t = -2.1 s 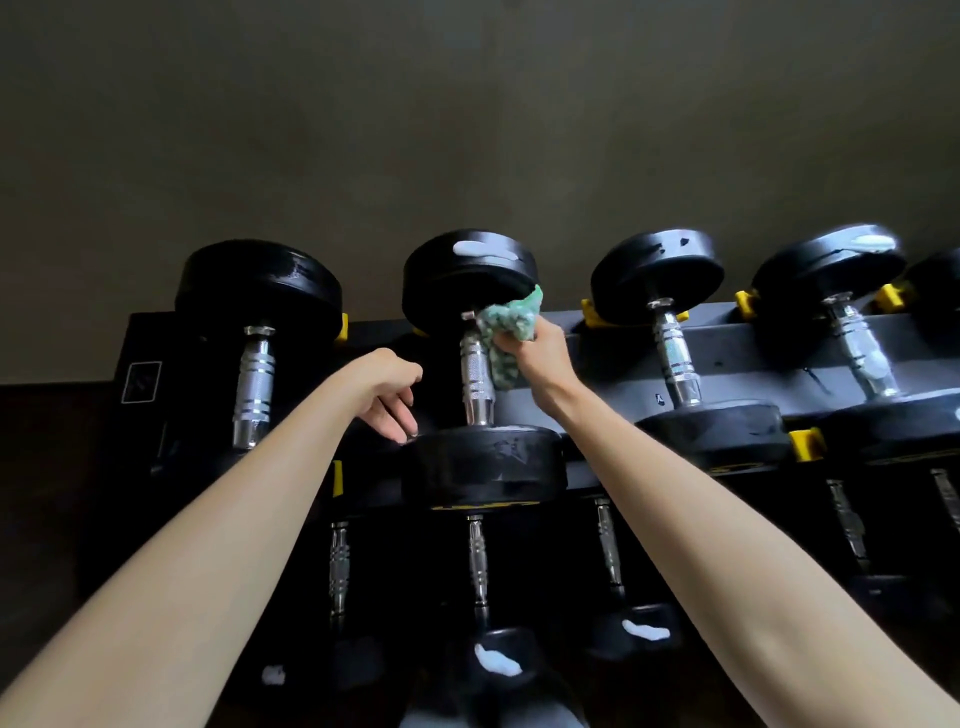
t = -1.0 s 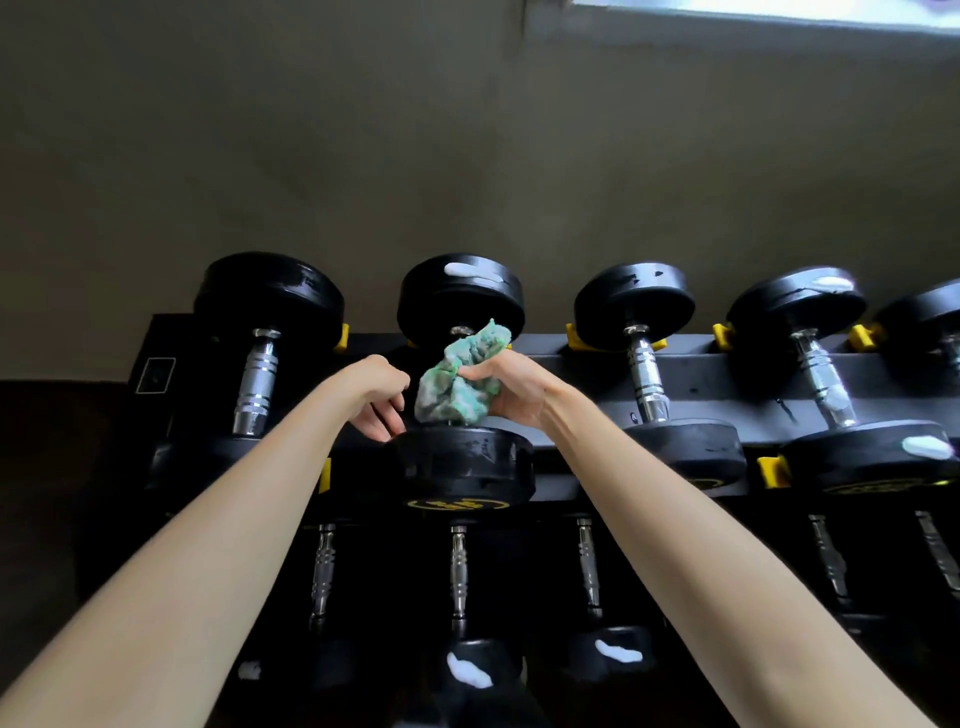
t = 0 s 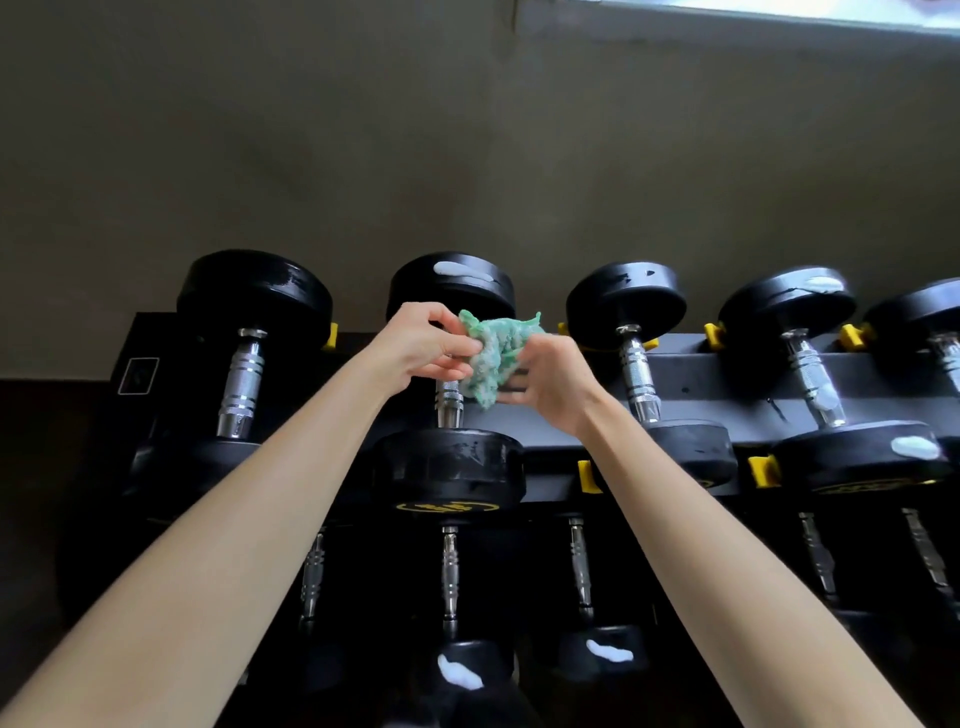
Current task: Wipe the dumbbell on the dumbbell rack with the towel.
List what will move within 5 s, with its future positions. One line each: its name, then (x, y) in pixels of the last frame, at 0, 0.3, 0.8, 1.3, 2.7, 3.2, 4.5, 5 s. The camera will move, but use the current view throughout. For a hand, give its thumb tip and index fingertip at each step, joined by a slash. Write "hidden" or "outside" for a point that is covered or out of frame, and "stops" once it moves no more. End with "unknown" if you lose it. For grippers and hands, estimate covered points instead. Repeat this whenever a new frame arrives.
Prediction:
green and white towel: (495, 351) (507, 346) (467, 406) (467, 399) (489, 407) (452, 333) (561, 298) (532, 287)
left hand: (479, 349)/(467, 336) (446, 326)/(458, 321) (402, 374)/(412, 378) (401, 378)/(413, 382) (382, 370)/(403, 370) (367, 368)/(382, 367) (375, 311)/(389, 270) (368, 302)/(391, 280)
right hand: (504, 362)/(481, 344) (494, 365)/(489, 333) (488, 417)/(476, 408) (490, 418)/(471, 403) (492, 427)/(473, 414) (467, 353)/(452, 328) (542, 311)/(554, 298) (526, 303)/(525, 295)

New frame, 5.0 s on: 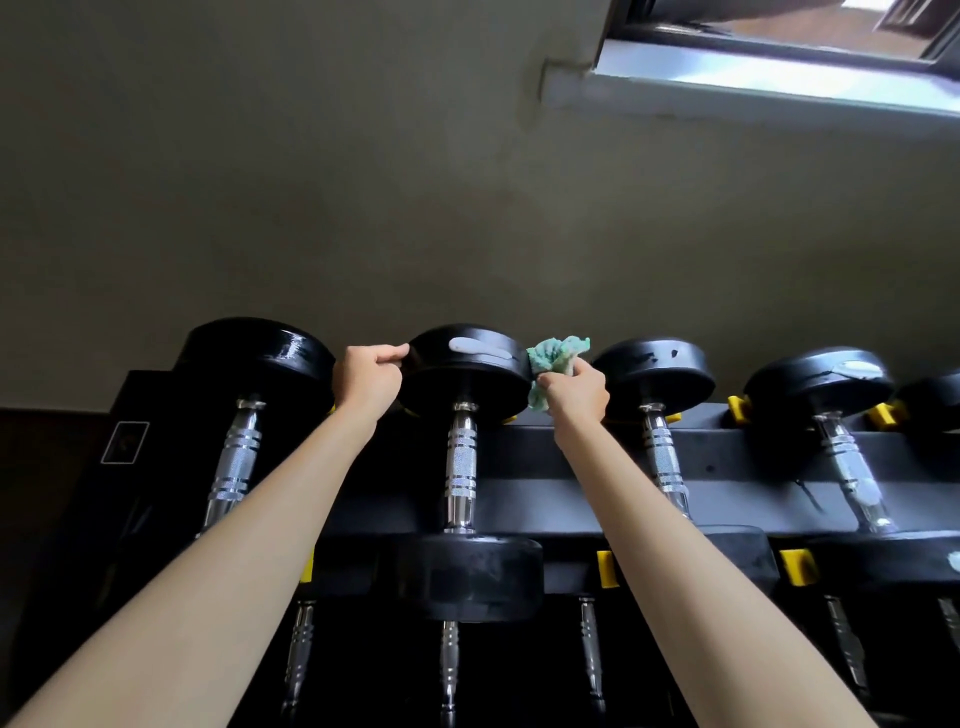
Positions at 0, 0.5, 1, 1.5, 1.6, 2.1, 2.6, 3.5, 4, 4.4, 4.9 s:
green and white towel: (552, 363) (467, 312) (391, 329) (407, 368) (426, 370) (468, 389) (503, 396) (530, 406) (534, 396) (556, 367) (513, 335)
left hand: (377, 374)/(402, 349) (371, 391)/(382, 359) (311, 392)/(317, 362) (315, 407)/(340, 373) (353, 391)/(379, 360) (422, 357)/(418, 367) (495, 365)/(478, 373) (525, 416)/(543, 413) (537, 432)/(544, 319) (389, 379)/(394, 343) (370, 391)/(398, 368)
right hand: (545, 379)/(544, 371) (485, 340)/(479, 324) (410, 349)/(402, 356) (420, 377)/(405, 363) (435, 383)/(413, 369) (479, 405)/(479, 376) (512, 400)/(510, 378) (523, 427)/(515, 405) (535, 404)/(522, 390) (566, 377)/(557, 380) (522, 339)/(520, 341)

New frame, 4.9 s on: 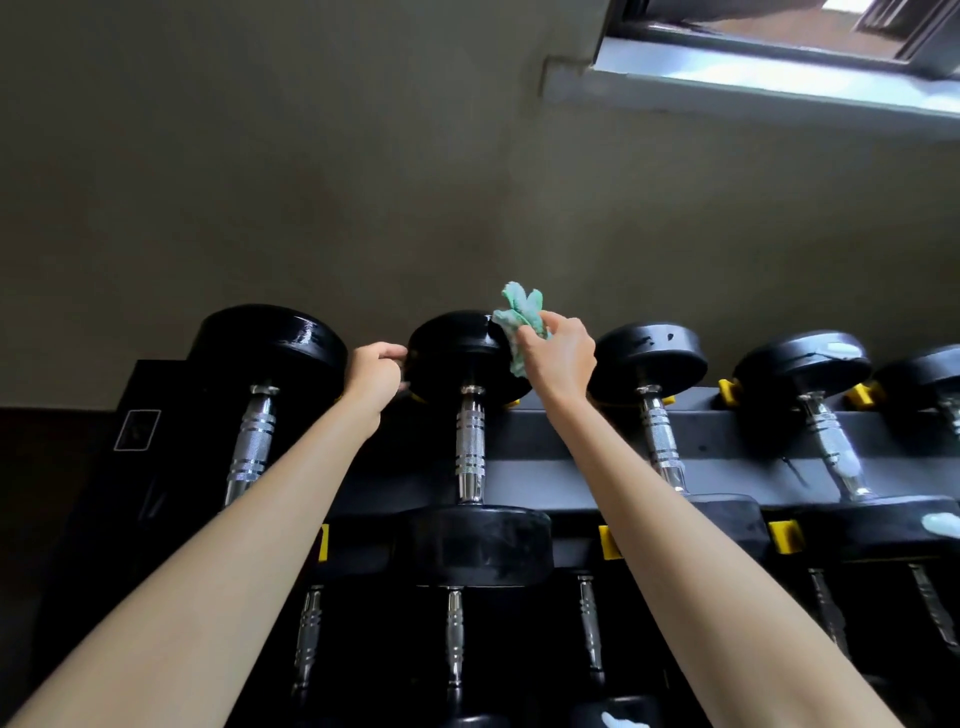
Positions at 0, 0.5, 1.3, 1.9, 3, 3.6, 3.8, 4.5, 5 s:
green and white towel: (519, 320) (566, 348) (764, 512) (699, 508) (712, 368) (667, 314) (702, 325) (673, 411) (684, 457)
left hand: (380, 376)/(406, 354) (408, 366)/(417, 343) (626, 512)/(652, 506) (599, 520)/(629, 501) (655, 429)/(645, 423) (665, 423)/(654, 430) (639, 428)/(636, 435) (605, 441)/(606, 446) (613, 439)/(610, 449)
right hand: (529, 323)/(525, 326) (579, 366)/(575, 363) (781, 509)/(758, 493) (730, 519)/(709, 480) (720, 371)/(709, 357) (687, 329)/(667, 309) (712, 337)/(703, 318) (695, 432)/(666, 415) (684, 480)/(665, 448)

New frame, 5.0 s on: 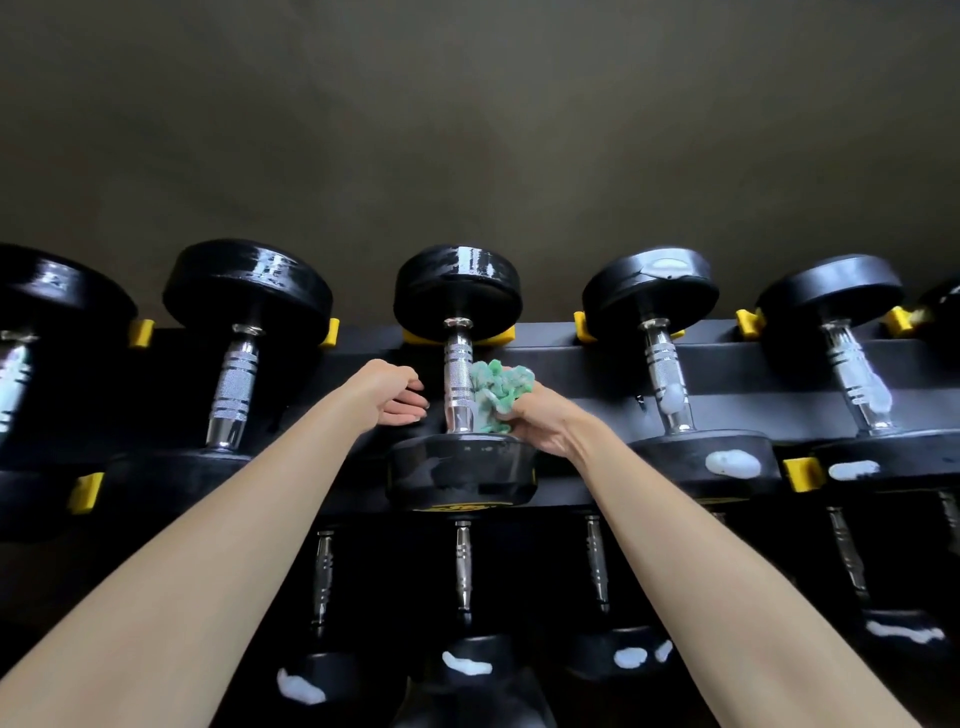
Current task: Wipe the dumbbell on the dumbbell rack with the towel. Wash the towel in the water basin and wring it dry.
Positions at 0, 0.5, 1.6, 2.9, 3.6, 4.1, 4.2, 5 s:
green and white towel: (498, 395) (490, 389) (440, 380) hidden hidden hidden hidden outside
left hand: (415, 378)/(424, 390) (404, 383)/(417, 388) (384, 391)/(398, 395) unknown
right hand: (497, 420)/(475, 386) (507, 412)/(478, 389) (462, 396)/(436, 366) outside unknown

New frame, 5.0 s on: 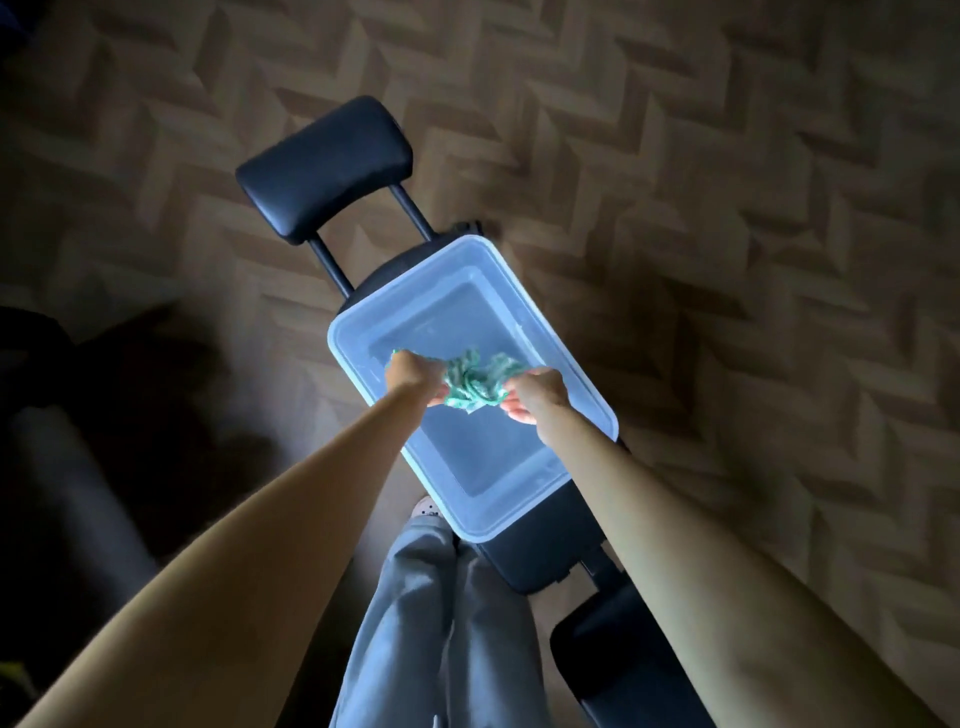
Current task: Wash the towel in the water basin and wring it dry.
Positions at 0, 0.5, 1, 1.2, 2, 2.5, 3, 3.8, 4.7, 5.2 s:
green and white towel: (478, 381) (471, 367) (472, 378) (473, 389) (467, 398) (471, 383) (492, 359) (474, 378) (476, 385) (492, 372)
left hand: (437, 366)/(440, 378) (442, 375)/(437, 361) (471, 379)/(461, 377) (445, 373)/(439, 373) (448, 371)/(440, 374) (451, 313)/(462, 341) (463, 346)/(485, 375) (466, 338)/(486, 350) (463, 358)/(474, 365) (455, 340)/(479, 358)
right hand: (510, 391)/(508, 387) (498, 388)/(502, 383) (493, 391)/(491, 385) (510, 381)/(504, 384) (502, 390)/(495, 394) (482, 377)/(477, 381) (534, 306)/(490, 330) (470, 335)/(458, 362) (474, 356)/(480, 364) (496, 329)/(486, 349)

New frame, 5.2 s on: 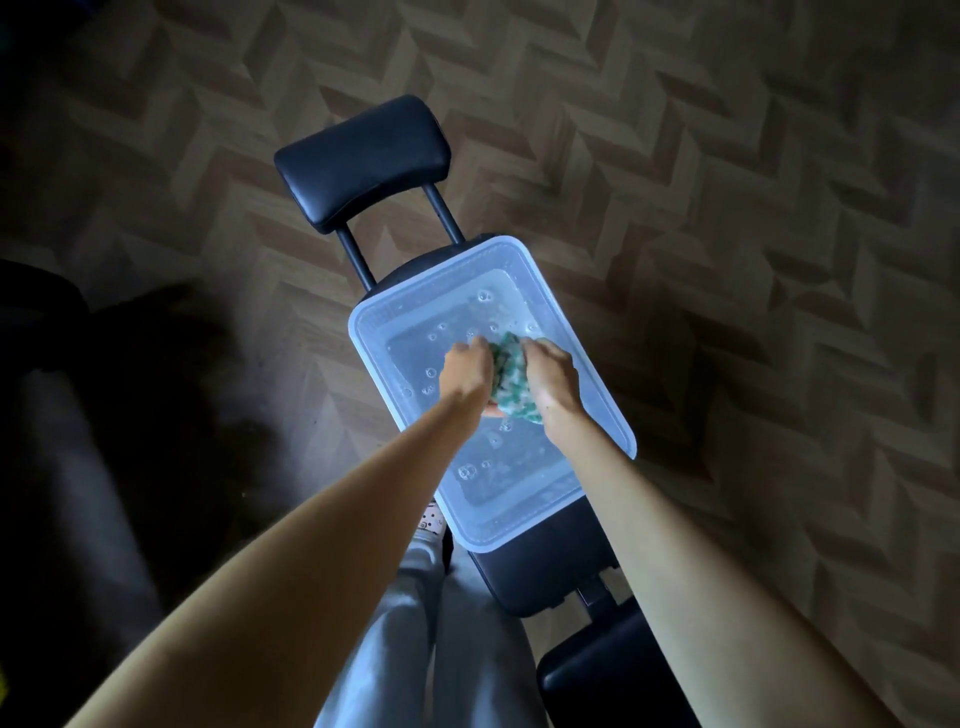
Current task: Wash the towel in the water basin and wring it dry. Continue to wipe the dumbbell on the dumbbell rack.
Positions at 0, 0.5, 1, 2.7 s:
green and white towel: (511, 378) (422, 315) hidden outside
left hand: (478, 341)/(500, 362) (362, 233)/(381, 261) unknown
right hand: (520, 335)/(508, 354) (444, 247)/(448, 268) unknown

